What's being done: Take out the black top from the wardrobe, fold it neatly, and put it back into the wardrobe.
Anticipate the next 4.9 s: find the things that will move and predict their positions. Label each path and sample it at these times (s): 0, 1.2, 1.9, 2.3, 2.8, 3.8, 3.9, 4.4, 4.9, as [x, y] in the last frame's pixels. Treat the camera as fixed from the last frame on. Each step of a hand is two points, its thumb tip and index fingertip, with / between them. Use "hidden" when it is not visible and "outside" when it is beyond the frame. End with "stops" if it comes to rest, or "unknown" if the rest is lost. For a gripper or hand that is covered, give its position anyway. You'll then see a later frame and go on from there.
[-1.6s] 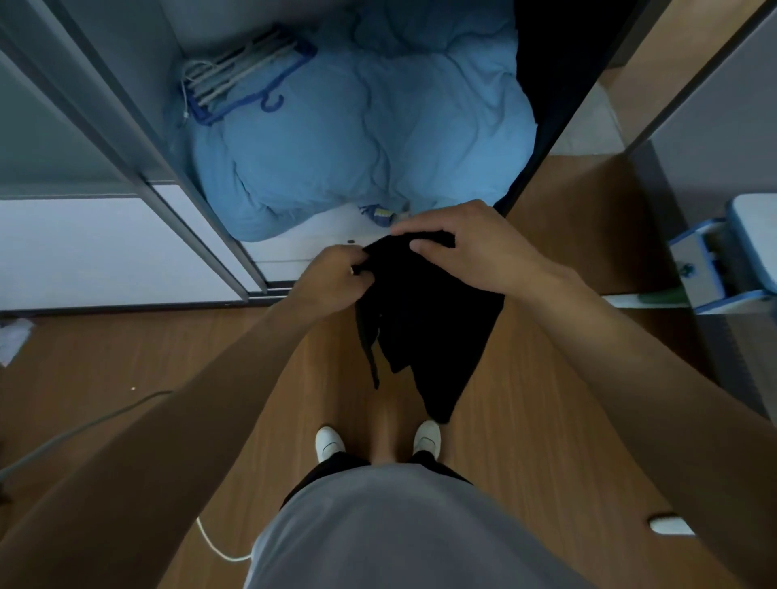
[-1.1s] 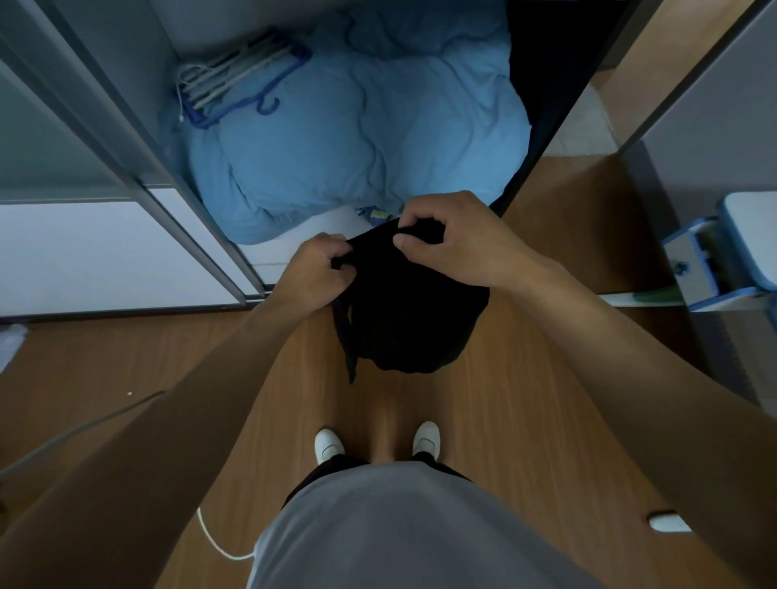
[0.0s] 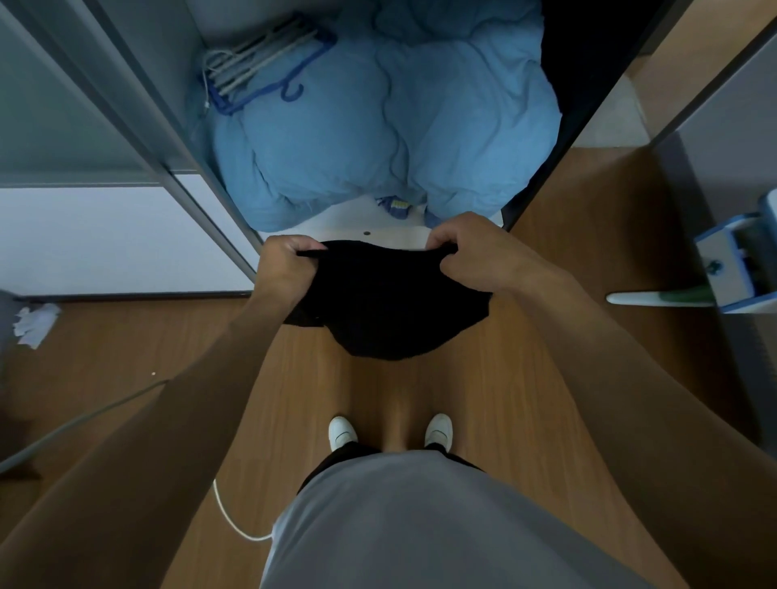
black top: [388, 295] [420, 325] [416, 335] [401, 337] [409, 307] [395, 279] [399, 274] [396, 296] [416, 271]
left hand: [313, 257]/[333, 252] [334, 310]/[344, 296] [295, 292]/[319, 282] [358, 285]/[369, 289] [381, 295]/[393, 296] [354, 235]/[361, 241] [365, 225]/[378, 236] [368, 241]/[391, 255] [392, 204]/[410, 212]
right hand: [448, 261]/[426, 267] [423, 279]/[417, 280] [401, 299]/[388, 303] [381, 277]/[369, 281] [390, 236]/[382, 228] [463, 216]/[438, 223] [444, 235]/[428, 230] [418, 237]/[411, 239] [410, 261]/[415, 239]

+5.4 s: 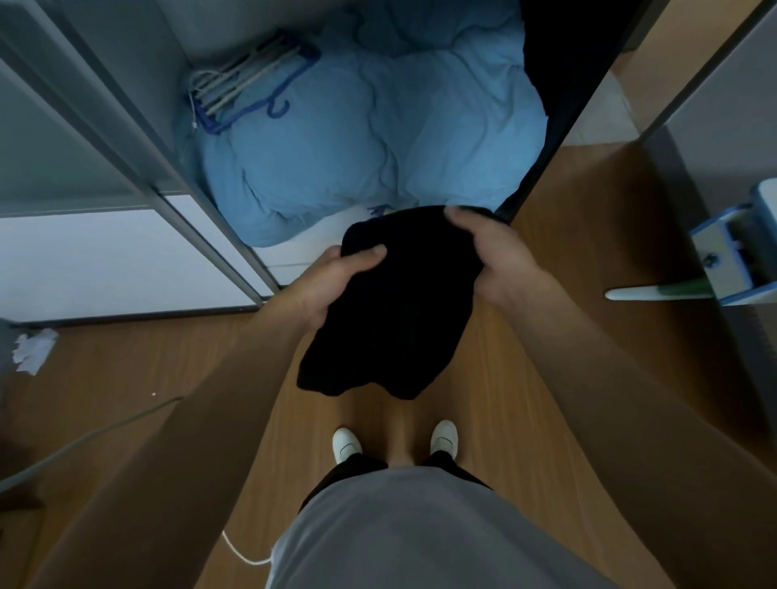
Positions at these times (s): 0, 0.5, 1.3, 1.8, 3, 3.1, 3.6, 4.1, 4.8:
black top: [398, 301] [391, 295] [384, 306] [395, 298] [312, 319] [301, 314] [238, 271] outside outside
left hand: [389, 250]/[391, 256] [352, 225]/[358, 252] [353, 247]/[363, 237] [349, 251]/[349, 240] [252, 262]/[265, 273] [251, 280]/[239, 259] [214, 234]/[224, 203] outside outside
right hand: [438, 209]/[433, 219] [438, 244]/[428, 247] [413, 298]/[422, 289] [417, 270]/[436, 285] [345, 271]/[349, 277] [341, 265]/[349, 270] [308, 286]/[309, 274] outside outside

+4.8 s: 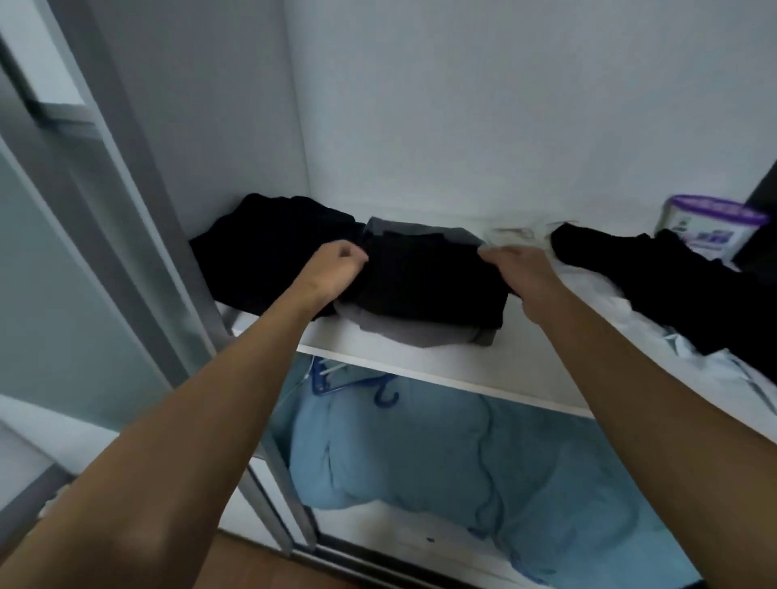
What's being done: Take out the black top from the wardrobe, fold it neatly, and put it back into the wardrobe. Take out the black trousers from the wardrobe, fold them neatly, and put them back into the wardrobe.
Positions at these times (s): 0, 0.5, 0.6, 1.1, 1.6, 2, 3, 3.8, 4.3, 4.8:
black trousers: [680, 289] [680, 289] [680, 289] [680, 289] [670, 281] [710, 287] outside outside outside outside
left hand: [357, 262]/[370, 258] [381, 240]/[363, 225] [379, 253]/[370, 217] [449, 263]/[439, 250] [558, 270]/[568, 268] [674, 239]/[670, 296] outside outside outside outside
right hand: [477, 250]/[480, 255] [485, 249]/[472, 244] [483, 257]/[471, 257] [507, 295]/[502, 283] [680, 292]/[739, 275] [723, 275]/[728, 288] outside/[739, 574] outside outside outside

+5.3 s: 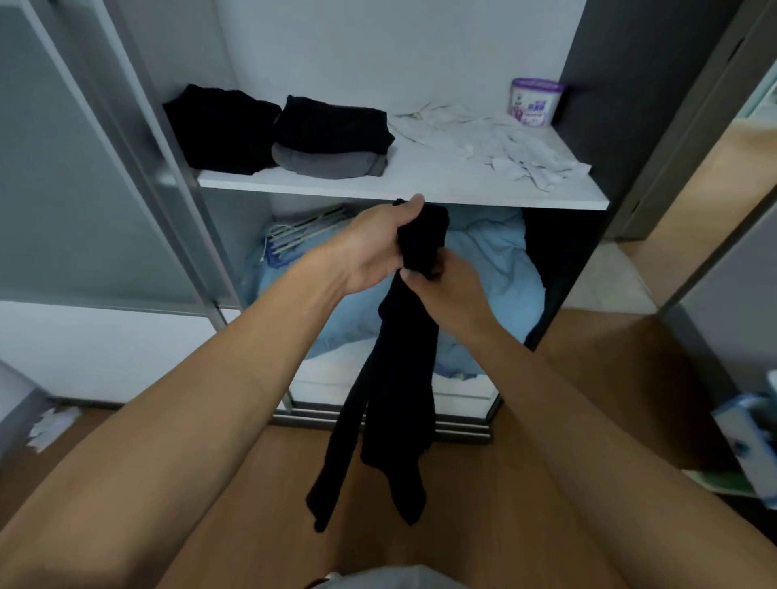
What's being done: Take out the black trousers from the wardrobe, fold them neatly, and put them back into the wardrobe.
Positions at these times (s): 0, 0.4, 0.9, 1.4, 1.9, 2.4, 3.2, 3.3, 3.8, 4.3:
black trousers: [401, 364] [419, 336] [427, 345] [401, 310] [395, 320] [406, 349] [392, 353] [391, 351] [395, 353] [400, 337]
left hand: [417, 203]/[433, 225] [393, 290]/[394, 253] [394, 283]/[397, 297] [375, 181]/[376, 220] [336, 295]/[332, 288] [333, 295]/[316, 309] [392, 281]/[388, 304] [394, 278]/[388, 304] [405, 270]/[401, 297] [401, 286]/[404, 269]
right hand: [404, 271]/[413, 272] [421, 240]/[409, 232] [439, 208]/[435, 217] [487, 275]/[479, 281] [455, 229]/[457, 244] [480, 312]/[476, 295] [409, 280]/[411, 294] [416, 271]/[409, 284] [416, 264]/[401, 279] [415, 264]/[412, 279]

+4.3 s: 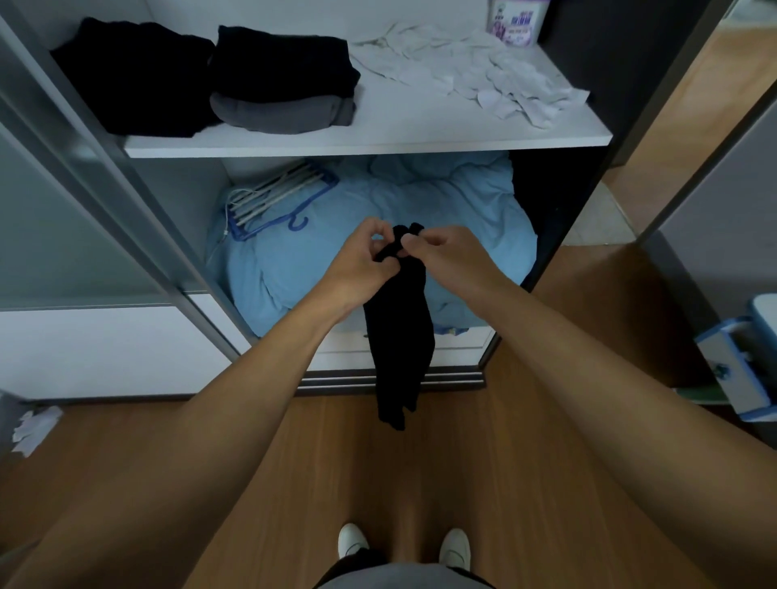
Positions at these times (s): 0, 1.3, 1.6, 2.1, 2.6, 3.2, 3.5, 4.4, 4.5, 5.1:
black trousers: [398, 325] [389, 349] [394, 340] [362, 364] [364, 368] [405, 382] [397, 389] [415, 379] [411, 374] [401, 384]
left hand: [392, 265]/[394, 247] [362, 311]/[354, 320] [346, 332]/[344, 341] [310, 308]/[329, 303] [294, 308]/[301, 319] [320, 374]/[328, 385] [321, 352]/[326, 363] [403, 377]/[405, 372] [406, 356]/[408, 357] [387, 336]/[389, 343]
right hand: [407, 239]/[404, 258] [373, 250]/[384, 261] [380, 256]/[396, 262] [440, 305]/[419, 316] [350, 341]/[368, 334] [397, 325]/[395, 327] [394, 339]/[388, 342] [398, 282]/[394, 293] [443, 252]/[423, 275] [436, 328]/[434, 332]

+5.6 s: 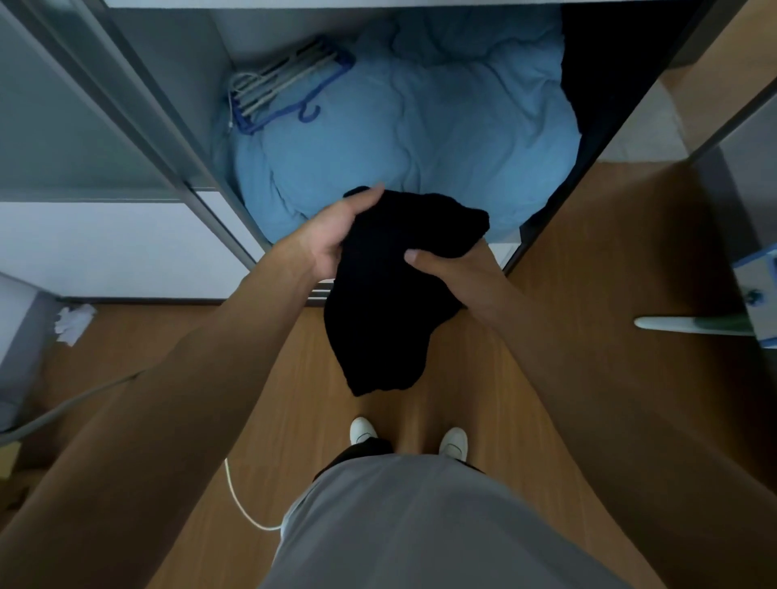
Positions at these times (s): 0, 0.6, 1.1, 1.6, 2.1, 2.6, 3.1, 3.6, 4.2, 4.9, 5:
black trousers: [395, 282] [416, 279] [423, 280] [407, 251] [367, 240] [316, 223] [295, 213] [264, 134] outside outside outside
left hand: [389, 185]/[409, 216] [397, 227]/[403, 233] [390, 230]/[393, 227] [384, 212]/[376, 209] [303, 212]/[317, 186] [274, 219]/[274, 181] [254, 175]/[270, 182] [218, 154]/[221, 122] outside outside outside
right hand: [402, 254]/[417, 226] [446, 231]/[438, 232] [448, 218]/[438, 223] [462, 216]/[466, 196] [391, 213]/[401, 179] [319, 190]/[313, 176] [322, 146]/[310, 181] [306, 82]/[309, 98] outside outside outside

